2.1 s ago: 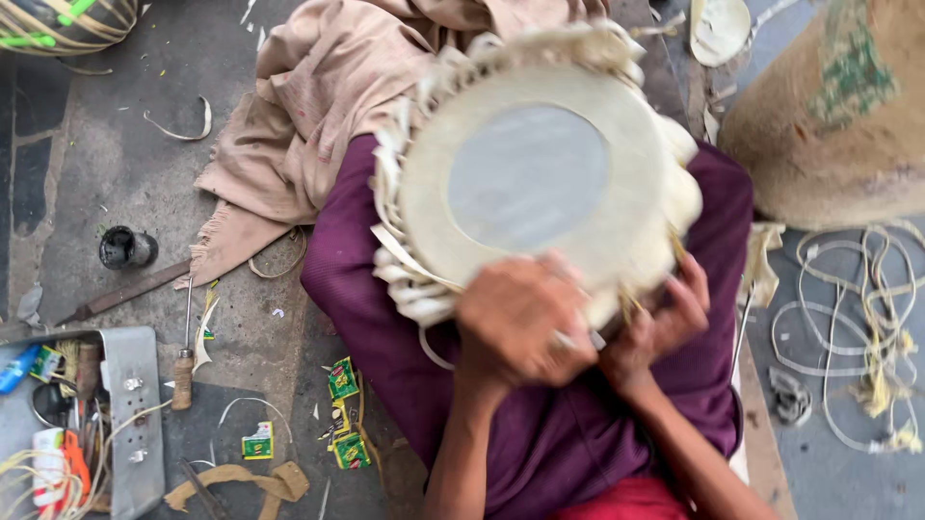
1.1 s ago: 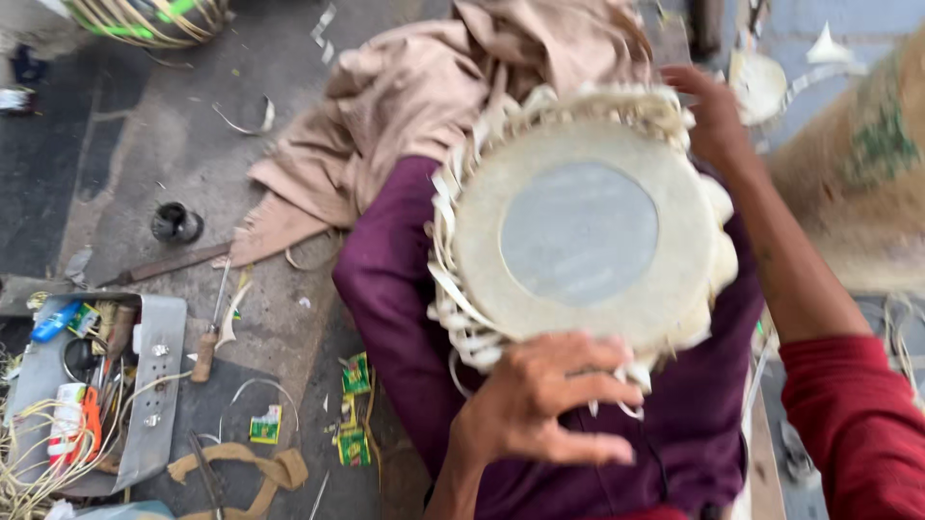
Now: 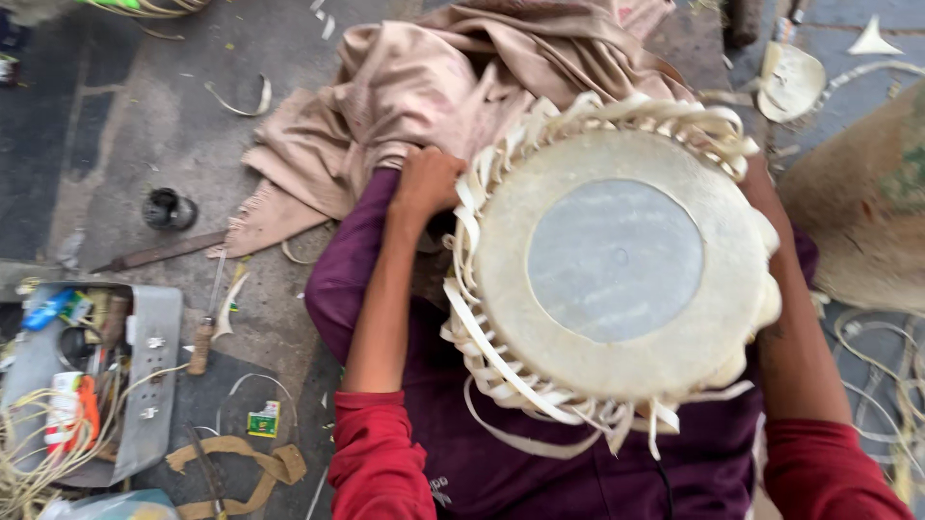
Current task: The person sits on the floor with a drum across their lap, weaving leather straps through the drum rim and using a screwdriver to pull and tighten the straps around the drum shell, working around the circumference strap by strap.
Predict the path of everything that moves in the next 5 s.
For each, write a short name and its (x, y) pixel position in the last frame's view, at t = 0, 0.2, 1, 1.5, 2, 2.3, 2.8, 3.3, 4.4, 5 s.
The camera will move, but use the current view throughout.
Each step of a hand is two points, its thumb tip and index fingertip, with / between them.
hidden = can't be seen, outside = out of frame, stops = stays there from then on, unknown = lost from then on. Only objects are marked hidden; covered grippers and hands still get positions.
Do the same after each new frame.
hide-topped drum: (616, 263) (616, 263) (587, 236) (586, 229) (591, 227) (608, 232) (619, 249) (629, 241) (624, 251) (626, 261)
small grey rag: (822, 481) (822, 481) (822, 481) (822, 481) (839, 486) (826, 487) (836, 381) (621, 357) (656, 346) hidden
beige fringed cloth: (412, 104) (410, 156) stops
white leather strap: (528, 443) (528, 443) (528, 443) (528, 443) (528, 443) (528, 443) (528, 443) (589, 496) (530, 465) (446, 427)
left hand: (480, 182)/(474, 170) (401, 88)/(360, 66) (629, 399)/(617, 349) (626, 386)/(622, 344) (620, 378)/(621, 341) (565, 397)/(556, 374) (542, 378)/(514, 338) outside (455, 453)/(400, 402) outside/(333, 504)
right hand: (679, 123)/(673, 95) (834, 102)/(840, 82) (747, 410)/(770, 380) (745, 431)/(772, 415) (824, 468)/(840, 469) (867, 465)/(873, 463) (836, 393)/(833, 386) (660, 348)/(650, 342) (652, 357)/(642, 328) (619, 408)/(591, 382)

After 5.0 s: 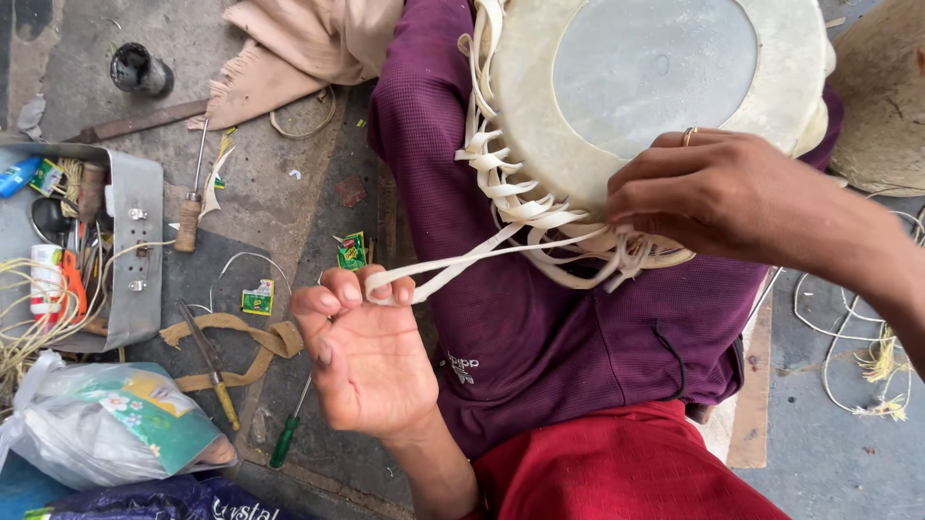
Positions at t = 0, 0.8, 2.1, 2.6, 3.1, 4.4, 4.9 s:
white leather strap: (448, 267) (469, 291) (642, 284) (642, 302) (631, 306) stops
left hand: (329, 357)/(332, 318) (449, 329)/(429, 307) (577, 293)/(564, 275) (547, 270)/(528, 232) (556, 256)/(542, 238) (545, 246)/(545, 226) (554, 263)/(556, 261)
right hand: (627, 248)/(601, 222) (651, 229)/(635, 223) (658, 300)/(691, 297) (639, 329)/(639, 338) (632, 328)/(640, 344) (632, 317)/(640, 333) (633, 319)/(640, 341)

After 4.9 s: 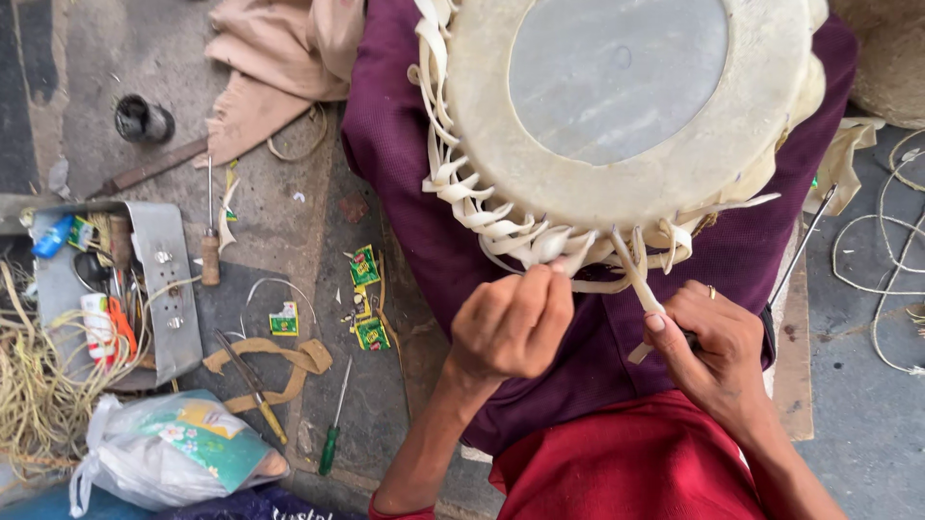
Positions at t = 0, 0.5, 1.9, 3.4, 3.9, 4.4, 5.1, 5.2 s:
small grey rag: hidden (694, 339) (712, 340) hidden (610, 209) (620, 222) hidden hidden
white leather strap: (646, 298) (648, 298) (655, 293) (575, 312) (427, 310) (611, 290) (708, 297) (693, 287)
left hand: (555, 270)/(556, 269) (534, 247)/(538, 246) (530, 263)/(486, 233) (569, 282)/(583, 266) (327, 332)/(316, 323) (611, 305)/(598, 293) (539, 289)/(542, 294) (531, 290)/(536, 292)
right hand: (649, 312)/(659, 334) (652, 311)/(661, 333) (667, 320)/(699, 336) (646, 348)/(604, 299) (654, 260)/(626, 222) (653, 248)/(637, 227) (763, 348)/(748, 339) (755, 344)/(744, 347)

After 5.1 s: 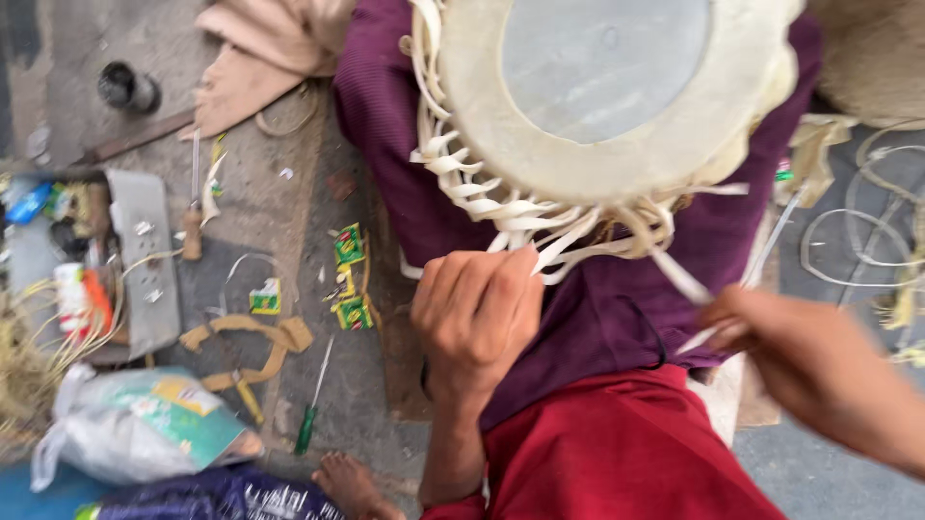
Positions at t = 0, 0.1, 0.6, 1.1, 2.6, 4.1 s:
small grey rag: hidden hidden hidden (694, 374) (668, 290) (678, 246)
white leather strap: (682, 280) (669, 272) (658, 287) (657, 300) (577, 198) (652, 194)
left hand: (518, 262)/(521, 265) (510, 259)/(514, 259) (572, 312)/(534, 301) (554, 253)/(534, 254) (561, 224)/(561, 224) (603, 205)/(600, 188)
right hand: (731, 329)/(718, 321) (725, 326)/(714, 330) (709, 322)/(701, 349) (716, 338)/(716, 370) (620, 262)/(627, 254) (642, 215)/(643, 223)

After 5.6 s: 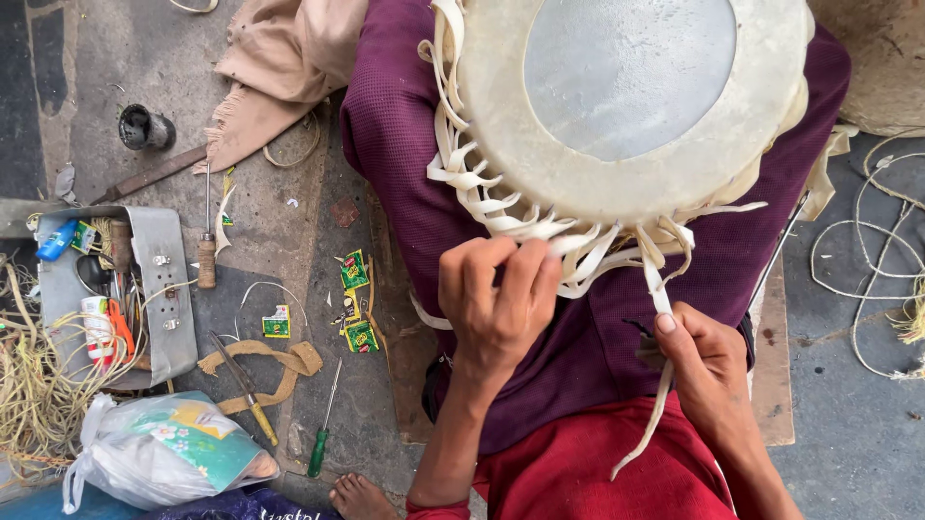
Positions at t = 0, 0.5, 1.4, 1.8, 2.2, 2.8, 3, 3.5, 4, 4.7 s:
hide-topped drum: (629, 75) (629, 75) (629, 75) (629, 75) (629, 75) (629, 75) (629, 75) (642, 64) (652, 74) (641, 74)
small grey rag: (650, 348) (647, 352) (653, 369) (685, 350) (731, 322) (822, 267) (810, 232) hidden hidden hidden
white leather strap: (661, 300) (655, 304) (661, 315) (643, 310) (566, 287) (469, 296) (466, 293) (642, 257) (614, 293) (649, 328)
left hand: (546, 248)/(543, 245) (573, 303)/(557, 267) (580, 285)/(556, 287) (546, 244)/(526, 242) (559, 270)/(579, 261) (356, 298)/(353, 294) (385, 328)/(375, 333) (641, 275)/(628, 273) (581, 334)/(585, 312) (649, 349)/(639, 365)
right hand: (662, 318)/(677, 358) (661, 328)/(678, 367) (668, 350)/(671, 377) (631, 358)/(627, 354) (616, 266)/(618, 257) (765, 276)/(786, 228) (776, 232)/(796, 185) (698, 250)/(666, 214) (674, 257)/(670, 252) (651, 303)/(652, 282)

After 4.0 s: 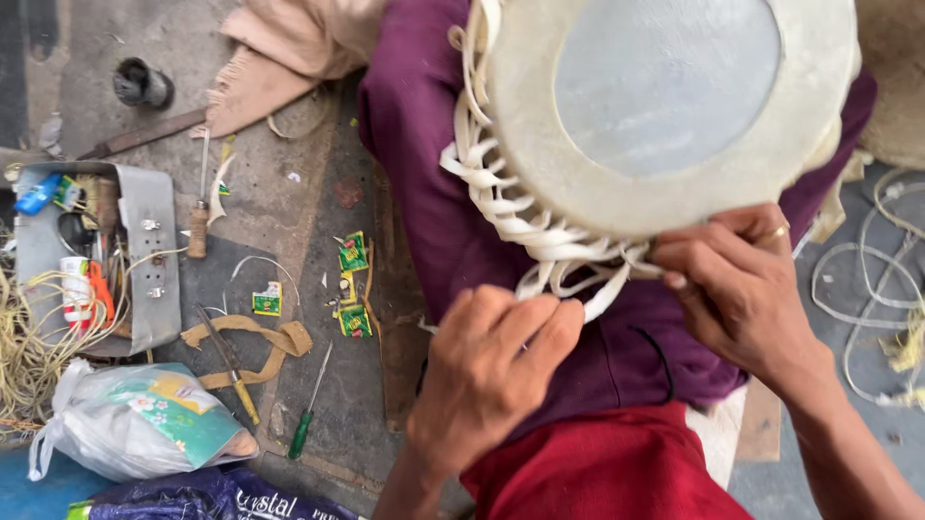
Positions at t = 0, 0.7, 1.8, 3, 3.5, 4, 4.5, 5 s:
hide-topped drum: (665, 79) (655, 79) (655, 79) (650, 67) (642, 64) (640, 65) (636, 64) (636, 88)
small grey rag: hidden hidden hidden (679, 244) (679, 232) (678, 219) (673, 216) (655, 266)
white leather strap: (604, 295) (635, 333) (620, 322) (652, 254) (627, 241) (660, 250) (657, 253) (644, 252)
left hand: (567, 333)/(575, 312) (634, 354)/(623, 368) (592, 288)/(588, 269) (603, 251)/(631, 225) (603, 267)/(610, 241) (622, 253)/(642, 232) (589, 257)/(603, 230) (637, 278)/(632, 289)
right hand: (665, 265)/(663, 260) (638, 309)/(642, 288) (646, 313)/(649, 302) (704, 226)/(697, 225) (683, 250)/(666, 214) (695, 203)/(667, 210) (687, 200)/(659, 210) (678, 247)/(664, 260)

